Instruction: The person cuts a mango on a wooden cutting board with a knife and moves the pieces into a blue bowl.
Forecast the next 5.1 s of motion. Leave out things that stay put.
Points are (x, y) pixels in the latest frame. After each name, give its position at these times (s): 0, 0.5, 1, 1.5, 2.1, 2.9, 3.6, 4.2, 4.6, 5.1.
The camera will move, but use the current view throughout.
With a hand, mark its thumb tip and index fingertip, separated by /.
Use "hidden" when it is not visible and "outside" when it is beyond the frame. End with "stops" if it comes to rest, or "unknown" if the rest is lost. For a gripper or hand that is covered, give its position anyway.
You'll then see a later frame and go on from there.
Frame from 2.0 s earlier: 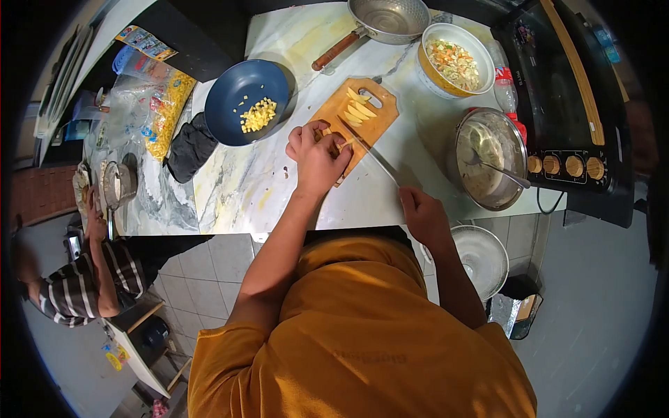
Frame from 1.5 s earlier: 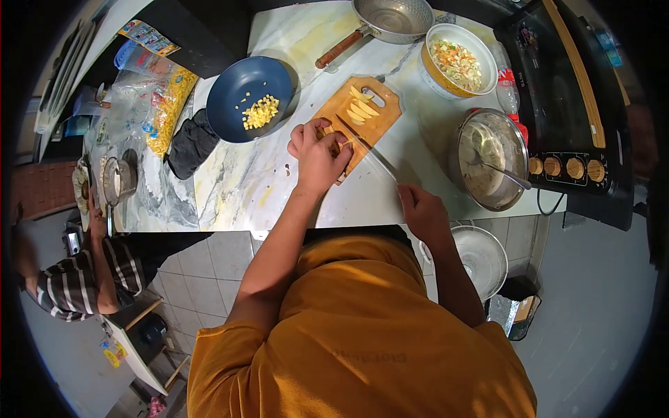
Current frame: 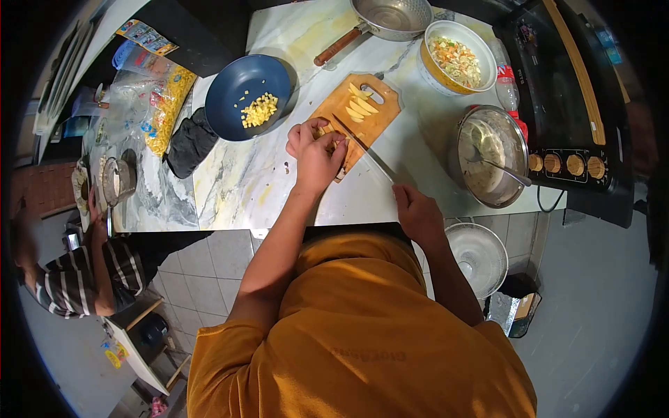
left hand: (343, 145)/(340, 140) (341, 148)/(338, 141) (342, 147)/(339, 143) (341, 146)/(339, 142) (345, 147)/(339, 139) (349, 142)/(345, 136) (342, 136)/(338, 132) (313, 143)/(309, 136) (341, 141)/(339, 134) (337, 147)/(332, 138)
right hand: (397, 188)/(397, 192) (399, 192)/(398, 195) (399, 190)/(400, 193) (411, 190)/(411, 193) (411, 191)/(411, 193) (408, 183)/(406, 188) (406, 182)/(405, 184) stops

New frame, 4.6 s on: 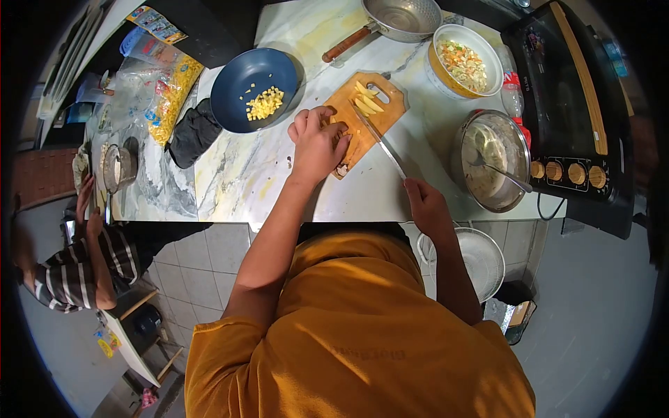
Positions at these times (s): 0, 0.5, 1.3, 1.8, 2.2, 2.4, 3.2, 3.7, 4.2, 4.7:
bunch of thin mango strips: (341, 135) (334, 131) (326, 137) (328, 136) (330, 135) (326, 137) (329, 132) stops
left hand: (346, 138)/(344, 131) (341, 144)/(336, 135) (319, 142)/(316, 132) (358, 140)/(356, 129) (331, 137)/(325, 130) (314, 142)/(309, 135) (342, 136)/(328, 128) (359, 143)/(355, 135) (353, 143)/(348, 139) (353, 143)/(347, 139)
right hand: (408, 181)/(406, 184) (405, 180)/(404, 184) (402, 176)/(401, 181) (417, 178)/(414, 180) (411, 172)/(408, 177) (406, 169)/(404, 176) (415, 173)/(410, 176) (420, 174)/(419, 183) (409, 178)/(409, 187) (409, 177)/(411, 186)

